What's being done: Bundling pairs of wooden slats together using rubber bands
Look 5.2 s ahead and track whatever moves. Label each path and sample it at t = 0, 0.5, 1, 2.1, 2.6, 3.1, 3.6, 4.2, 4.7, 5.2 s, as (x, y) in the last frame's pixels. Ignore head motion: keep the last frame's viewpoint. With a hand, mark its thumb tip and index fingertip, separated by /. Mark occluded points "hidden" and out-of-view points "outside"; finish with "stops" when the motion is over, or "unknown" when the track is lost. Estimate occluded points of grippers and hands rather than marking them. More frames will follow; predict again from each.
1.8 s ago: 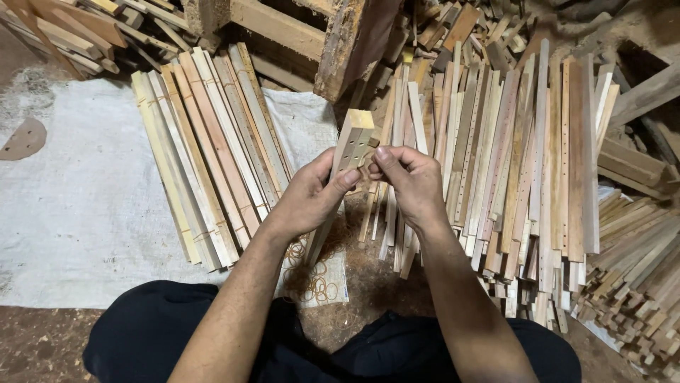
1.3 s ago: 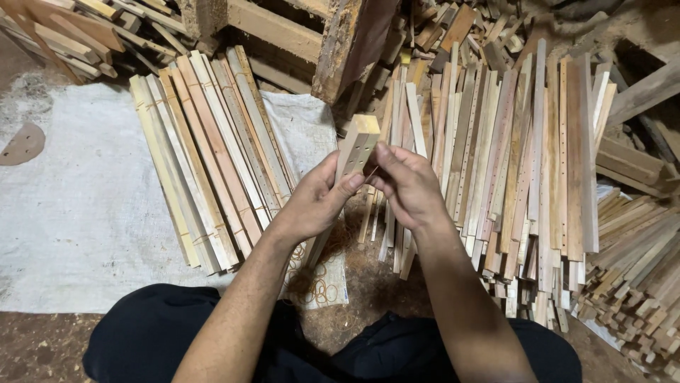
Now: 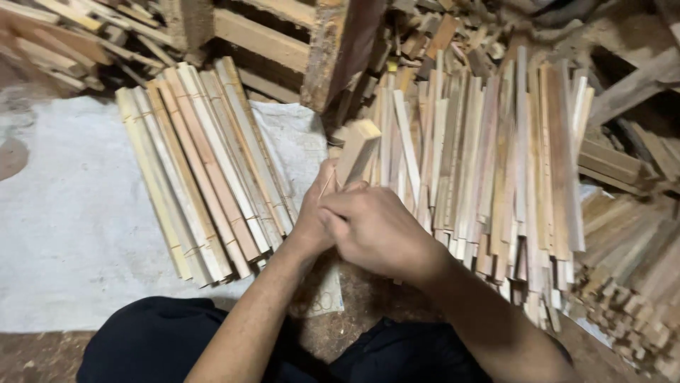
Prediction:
pale yellow pair of drilled slats: (345, 181) (306, 177) (250, 178) (306, 176) (305, 176) (325, 192) (330, 197) (316, 192) (365, 170) (333, 184)
tan rubber band: (328, 186) (300, 171) hidden hidden hidden hidden hidden hidden hidden hidden
tan rubber band: hidden hidden hidden hidden hidden (349, 191) (358, 178) (325, 191) (325, 187) (324, 183)
left hand: (363, 191)/(356, 165) (318, 168)/(307, 136) (192, 150)/(200, 135) (319, 166)/(318, 149) (313, 163)/(315, 151) (340, 188)/(310, 134) (348, 196)/(346, 180) (336, 196)/(328, 163) (370, 195)/(366, 185) (341, 191)/(333, 170)
right hand: (329, 210)/(333, 222) (324, 236)/(321, 232) (338, 221)/(318, 217) (313, 253)/(310, 243) (320, 240)/(316, 237) (350, 177)/(346, 180) (400, 138)/(383, 143) (396, 190)/(402, 205) (336, 214)/(333, 225) (315, 248)/(315, 219)

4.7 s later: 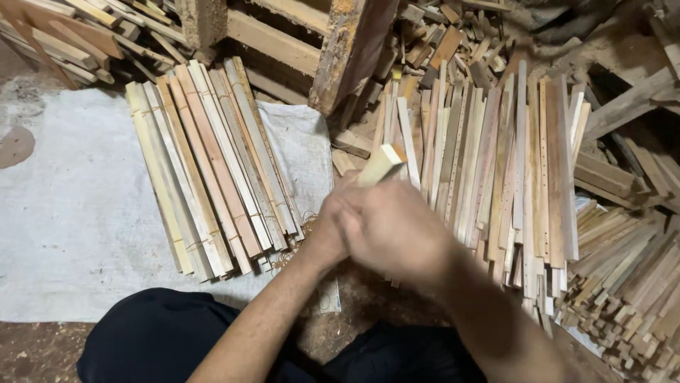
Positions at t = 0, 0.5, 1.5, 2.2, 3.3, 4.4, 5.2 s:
pale yellow pair of drilled slats: (374, 170) (341, 183) (254, 135) stops
orange-brown pair of drilled slats: hidden hidden hidden hidden (428, 170) (369, 142) (366, 144)
left hand: (381, 194)/(377, 185) (351, 189)/(343, 169) (265, 192)/(267, 186) (330, 173)/(346, 181) (383, 200)/(385, 203) (360, 199)/(362, 200) (355, 198)/(358, 201)
right hand: (349, 211)/(344, 223) (320, 247)/(321, 218) (268, 198)/(272, 197) (336, 205)/(334, 185) (411, 215)/(418, 215) (386, 227)/(390, 225) (367, 191)/(372, 191)

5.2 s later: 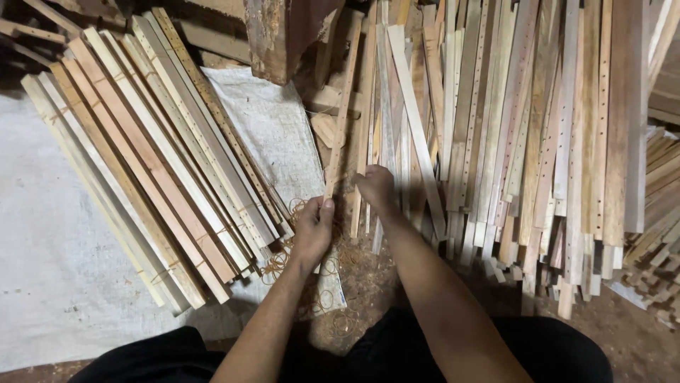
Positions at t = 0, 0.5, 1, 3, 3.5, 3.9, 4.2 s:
orange-brown pair of drilled slats: (341, 128) (360, 152) (399, 155) (240, 253) (235, 253) (239, 256) (257, 275)
left hand: (333, 204)/(339, 203) (342, 208)/(348, 206) (360, 249)/(368, 237) (258, 247)/(263, 219) (245, 244)/(251, 213) (251, 247)/(256, 220) (275, 264)/(224, 183)
right hand: (355, 178)/(362, 175) (342, 272)/(343, 256) (380, 202)/(386, 187) (310, 256)/(308, 250) (311, 238)/(311, 238) (314, 216)/(318, 218) (311, 197)/(311, 200)

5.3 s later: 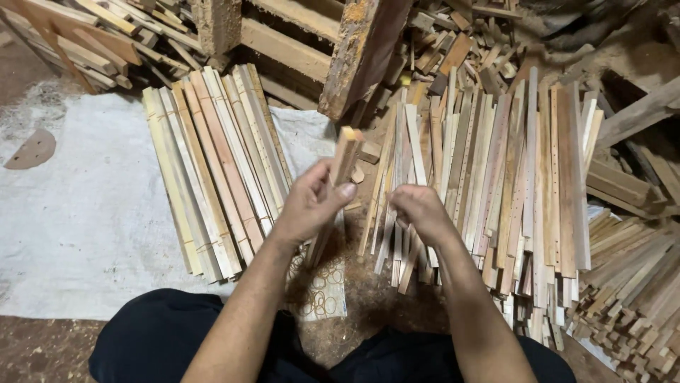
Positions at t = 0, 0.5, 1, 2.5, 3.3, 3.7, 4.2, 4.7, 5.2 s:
orange-brown pair of drilled slats: (335, 191) (347, 180) (327, 184) (328, 190) (328, 193) (337, 198) (362, 173) (351, 195) (329, 186)
tan rubber band: (356, 188) (334, 196) (326, 181) hidden hidden hidden hidden hidden hidden
tan rubber band: hidden hidden hidden hidden (358, 183) (359, 187) (364, 189) (368, 191) (333, 177)
left hand: (351, 190)/(349, 171) (366, 194)/(357, 173) (342, 176)/(342, 165) (343, 178)/(343, 164) (339, 178)/(322, 141) (350, 187)/(361, 182) (370, 199)/(370, 187) (369, 197)/(368, 195) (350, 187)/(334, 146)
right hand: (394, 195)/(391, 205) (340, 217)/(333, 221) (378, 195)/(373, 200) (321, 254)/(321, 238) (365, 182)/(361, 179) (385, 174)/(375, 177) (349, 196)/(335, 206) (407, 144)/(408, 158) (374, 205)/(353, 196)

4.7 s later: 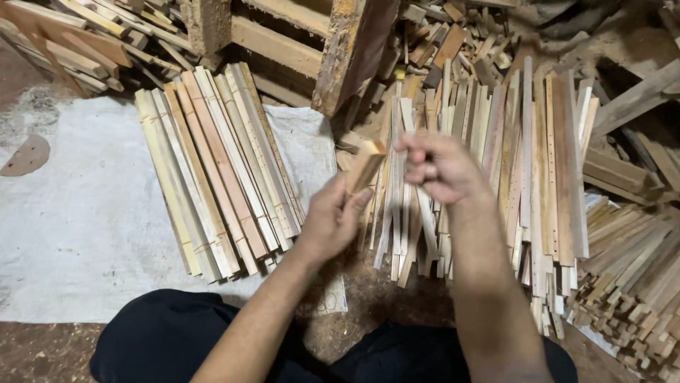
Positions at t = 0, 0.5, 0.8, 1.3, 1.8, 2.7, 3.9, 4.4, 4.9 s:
orange-brown pair of drilled slats: (351, 191) (329, 184) (335, 184) (270, 165) (260, 156) (244, 144) stops
flat white slat: (416, 176) (416, 176) (416, 176) (416, 176) (416, 176) (416, 176) (442, 158) (468, 151) (457, 144)
tan rubber band: (367, 187) (331, 174) (336, 177) hidden hidden hidden hidden hidden hidden
left hand: (368, 193)/(367, 191) (348, 184)/(331, 143) (338, 182)/(342, 173) (257, 146)/(240, 132) (270, 203)/(271, 198) (311, 183)/(321, 193) (388, 201)/(392, 203) (402, 201)/(406, 213) (402, 213)/(405, 220)
right hand: (405, 139)/(406, 153) (372, 201)/(351, 192) (320, 246)/(319, 229) (311, 276)/(315, 263) (275, 219)/(276, 217) (316, 205)/(316, 186) (430, 232)/(437, 235) (451, 205)/(454, 203) (446, 216)/(449, 216)

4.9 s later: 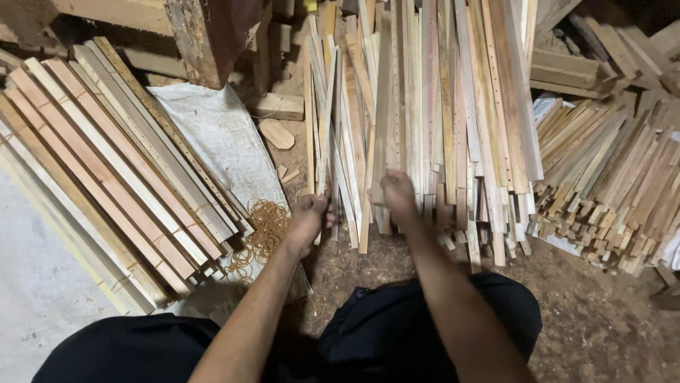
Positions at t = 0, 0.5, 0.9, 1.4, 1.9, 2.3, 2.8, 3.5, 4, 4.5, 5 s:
white and grey-brown pair of drilled slats: (327, 138) (337, 141) (310, 147) (143, 175) (112, 204) (111, 214) (133, 234) (201, 235) (178, 244) (182, 221) (2, 250)
tan rubber band: hidden hidden hidden hidden hidden hidden (220, 204) (144, 247) (232, 208) (158, 243) hidden
left hand: (322, 197)/(329, 203) (329, 209)/(330, 201) (303, 196)/(303, 182) (161, 189)/(148, 149) (132, 200)/(111, 166) (122, 209)/(112, 175) (142, 224)/(122, 175) (223, 233)/(222, 213) (194, 232)/(195, 211) (217, 218)/(169, 173) outside
right hand: (378, 182)/(382, 180) (334, 217)/(328, 213) (296, 271)/(295, 256) (255, 254)/(246, 226) (270, 248)/(272, 247) (251, 240)/(255, 241) (222, 194)/(225, 192) (139, 197)/(127, 191) (266, 175)/(271, 185) (175, 270)/(177, 284) (215, 257)/(213, 267)

